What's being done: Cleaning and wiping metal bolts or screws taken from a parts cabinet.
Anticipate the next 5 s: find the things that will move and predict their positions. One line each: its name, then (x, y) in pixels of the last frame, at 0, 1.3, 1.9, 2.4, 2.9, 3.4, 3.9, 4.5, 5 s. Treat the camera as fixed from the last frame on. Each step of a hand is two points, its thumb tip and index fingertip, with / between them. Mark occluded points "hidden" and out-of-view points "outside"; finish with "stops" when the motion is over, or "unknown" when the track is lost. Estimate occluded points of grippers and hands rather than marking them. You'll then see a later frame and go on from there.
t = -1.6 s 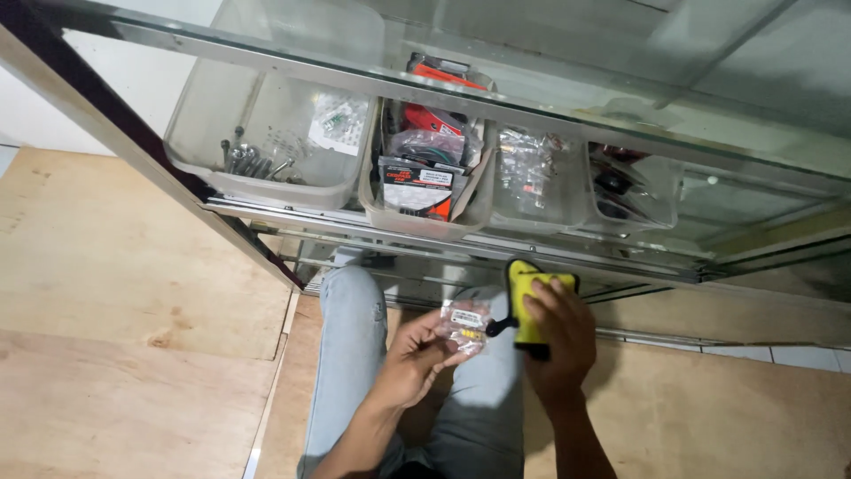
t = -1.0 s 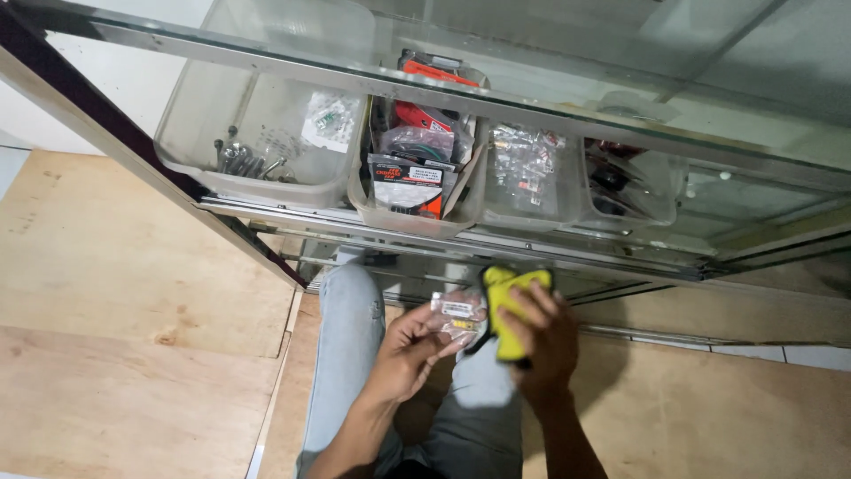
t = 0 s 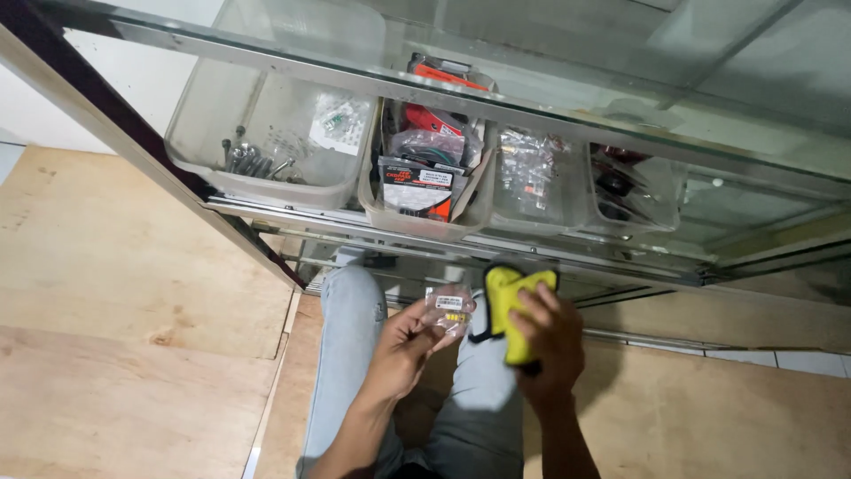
yellow cloth with black trim: (516, 309) (428, 298) (418, 298) (423, 292) (416, 296) (415, 296) (429, 303) (463, 311) (477, 350)
small labeled packet of silver screws: (281, 144) (281, 144) (281, 144) (281, 144) (283, 131) (286, 114) (339, 285) (419, 279) (463, 290)
left hand: (443, 341)/(457, 295) (544, 177)/(555, 160) (545, 102)/(543, 70) (387, 270)/(390, 245) (296, 140)/(297, 126) (279, 128)/(279, 111) (352, 288)/(360, 275) (423, 280)/(447, 262) (443, 296)/(478, 274)
right hand: (506, 341)/(508, 314) (437, 308)/(430, 288) (427, 302)/(418, 285) (425, 306)/(423, 284) (426, 313)/(416, 285) (425, 312)/(415, 285) (434, 320)/(427, 290) (460, 329)/(448, 318) (499, 388)/(497, 369)

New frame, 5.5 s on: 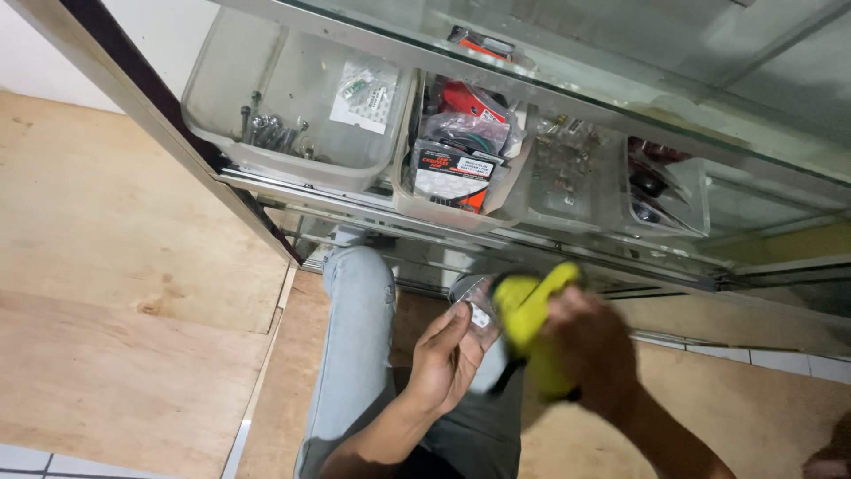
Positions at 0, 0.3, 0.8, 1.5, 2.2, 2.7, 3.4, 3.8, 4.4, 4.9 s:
yellow cloth with black trim: (532, 317) (519, 311) (486, 319) (484, 335) (488, 358) (480, 337) (505, 372) (516, 379) (526, 318) (518, 368)
small labeled packet of silver screws: (480, 310) (477, 324) hidden hidden (457, 305) (467, 320) (482, 344) (481, 350) (456, 304) (446, 295)
left hand: (463, 311)/(492, 287) (459, 315)/(494, 299) (447, 317)/(475, 310) (439, 304)/(476, 301) (429, 309)/(473, 293) (441, 318)/(473, 314) (458, 342)/(502, 340) (451, 350)/(492, 306) (432, 305)/(459, 283) (424, 302)/(452, 276)
right hand: (540, 362)/(540, 329) (524, 346)/(507, 326) (493, 355)/(477, 332) (486, 376)/(470, 348) (490, 400)/(473, 372) (492, 375)/(476, 352) (517, 392)/(515, 327) (515, 387)/(509, 350) (531, 334)/(534, 305) (517, 381)/(515, 349)

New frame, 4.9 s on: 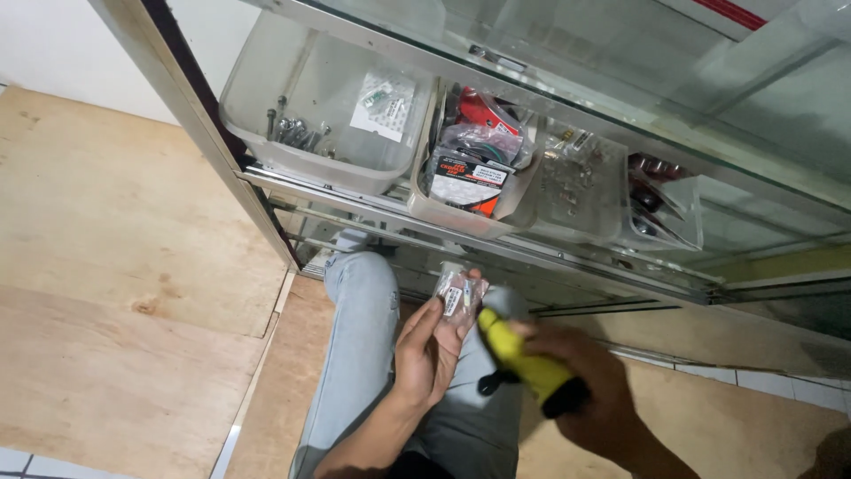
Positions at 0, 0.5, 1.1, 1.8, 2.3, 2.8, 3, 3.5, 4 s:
yellow cloth with black trim: (529, 365) (477, 361) (467, 357) (474, 327) (520, 328) (518, 363) (493, 323) (515, 351) (508, 355)
small labeled packet of silver screws: (457, 295) (469, 297) (453, 292) (439, 315) (450, 304) (443, 298) (448, 301) (448, 300) (427, 297)
left hand: (438, 300)/(464, 277) (440, 307)/(473, 282) (427, 308)/(463, 290) (425, 315)/(462, 295) (422, 312)/(458, 286) (416, 306)/(450, 276) (424, 318)/(458, 301) (424, 310)/(456, 284) (421, 304)/(437, 274)
right hand: (528, 378)/(527, 346) (495, 392)/(483, 368) (473, 388)/(467, 360) (472, 361)/(467, 340) (515, 372)/(523, 333) (523, 392)/(519, 355) (489, 356)/(499, 327) (511, 385)/(520, 353) (522, 357)/(513, 342)

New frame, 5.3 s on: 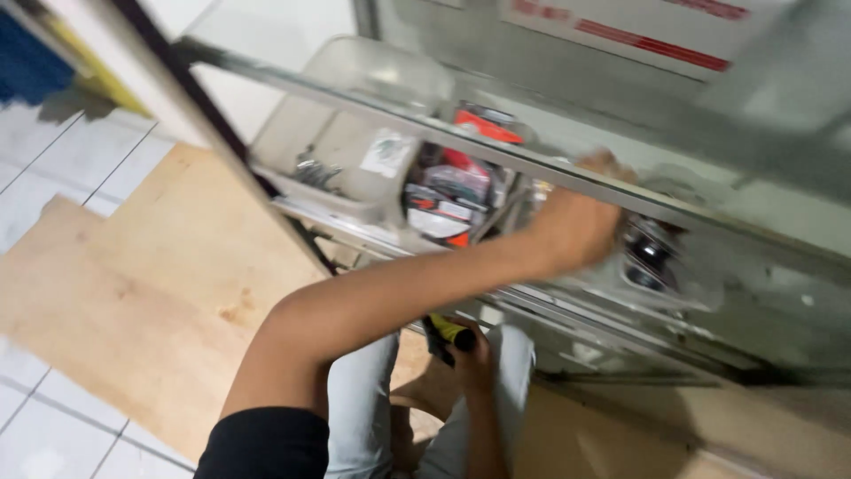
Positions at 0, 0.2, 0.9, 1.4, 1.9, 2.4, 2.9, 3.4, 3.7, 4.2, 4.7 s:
yellow cloth with black trim: (447, 333) (446, 335) (443, 341) (444, 342) (449, 349) (467, 332) (459, 326) (448, 327) (449, 326) (440, 330) (444, 332)
white paper card: (387, 152) (387, 152) hidden hidden (356, 258) (451, 290) (384, 337) (324, 379) (291, 403) stops
left hand: (610, 220)/(616, 180) (541, 285)/(531, 269) (391, 178)/(392, 163) (378, 143)/(370, 141) (283, 290)/(276, 277) (385, 332)/(382, 286) (406, 292)/(424, 285) (425, 225)/(434, 195) (424, 203)/(434, 195) (347, 179)/(338, 156) (323, 163)/(328, 156)
right hand: (448, 347)/(453, 324) (449, 336)/(455, 318) (445, 352)/(445, 329) (447, 356)/(448, 333) (451, 363)/(453, 338) (458, 340)/(474, 320) (452, 333)/(466, 311) (448, 341)/(459, 317) (450, 342)/(462, 318) (442, 342)/(451, 318) (445, 344)/(454, 319)

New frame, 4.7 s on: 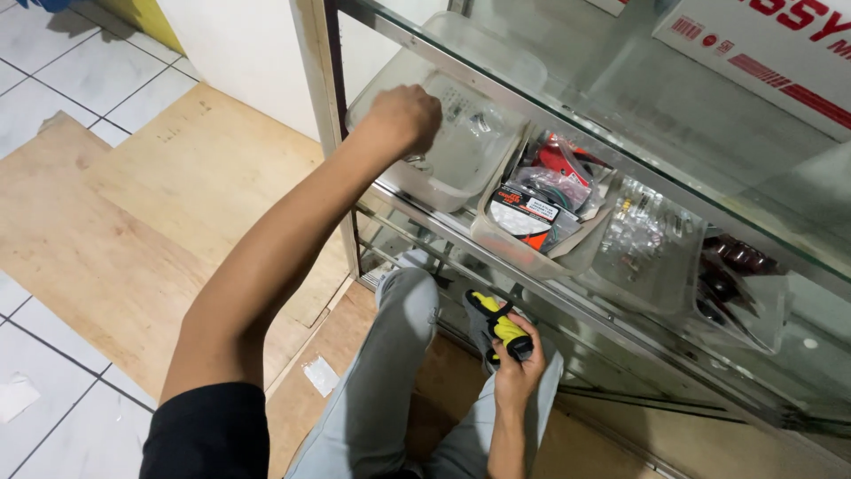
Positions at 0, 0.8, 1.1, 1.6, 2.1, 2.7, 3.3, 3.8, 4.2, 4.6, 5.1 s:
yellow cloth with black trim: (499, 329) (493, 328) (502, 337) (527, 328) (536, 340) (527, 334) (555, 344) (560, 372) (501, 386) (574, 319) (583, 327)
clear packet of long steel bolts: hidden (432, 103) (417, 174) (497, 296) (501, 320) (495, 334) (500, 328) (492, 324) (487, 303) (537, 290) (534, 309)
left hand: (418, 139)/(422, 132) (446, 94)/(442, 85) (424, 183)/(437, 161) (489, 307)/(508, 284) (488, 328)/(511, 297) (490, 340)/(508, 302) (480, 332)/(501, 301) (466, 317)/(495, 294) (468, 296)/(494, 277) (529, 297)/(560, 271) (522, 307)/(552, 283)
right hand: (497, 341)/(511, 318) (492, 339)/(504, 316) (499, 350)/(513, 328) (516, 364)/(527, 339) (544, 363)/(556, 346) (534, 355)/(547, 338) (548, 367)/(562, 350) (549, 388)/(567, 370) (507, 411)/(508, 386) (559, 360)/(582, 329) (571, 359)/(582, 338)

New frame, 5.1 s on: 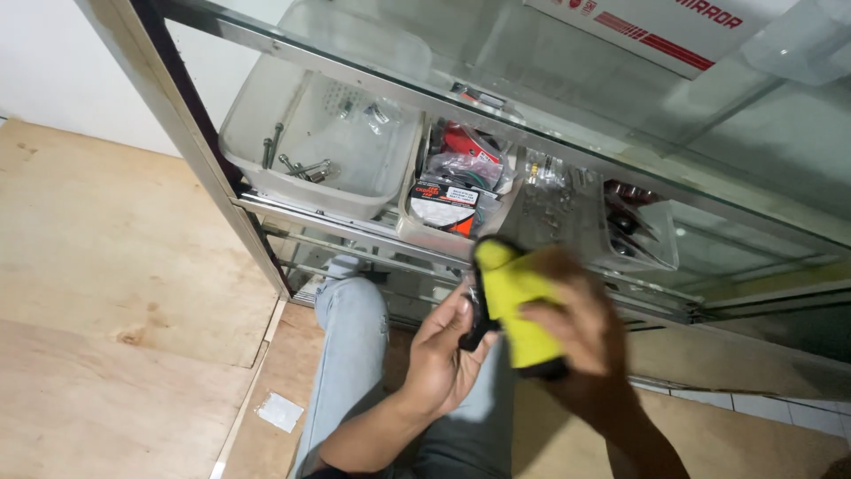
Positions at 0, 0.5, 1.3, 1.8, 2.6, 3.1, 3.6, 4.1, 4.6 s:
yellow cloth with black trim: (521, 306) (550, 333) (495, 351) (549, 398) (506, 384) (571, 336) (468, 396) (458, 349) (489, 319)
clear packet of long steel bolts: (472, 299) (481, 303) (487, 298) (472, 326) (497, 321) (469, 310) (459, 306) (443, 295) (452, 311)
left hand: (460, 301)/(482, 268) (458, 299)/(483, 270) (469, 322)/(486, 284) (488, 334)/(490, 319) (473, 321)/(507, 302) (436, 300)/(458, 265) (409, 292)/(455, 263) (406, 298)/(447, 261) (430, 303)/(458, 268)
right hand: (518, 340)/(523, 318) (531, 372)/(537, 330) (505, 400)/(484, 372) (574, 394)/(550, 310) (507, 407)/(496, 338) (561, 365)/(552, 330) (482, 416)/(471, 374) (473, 382)/(458, 337) (507, 343)/(497, 305)

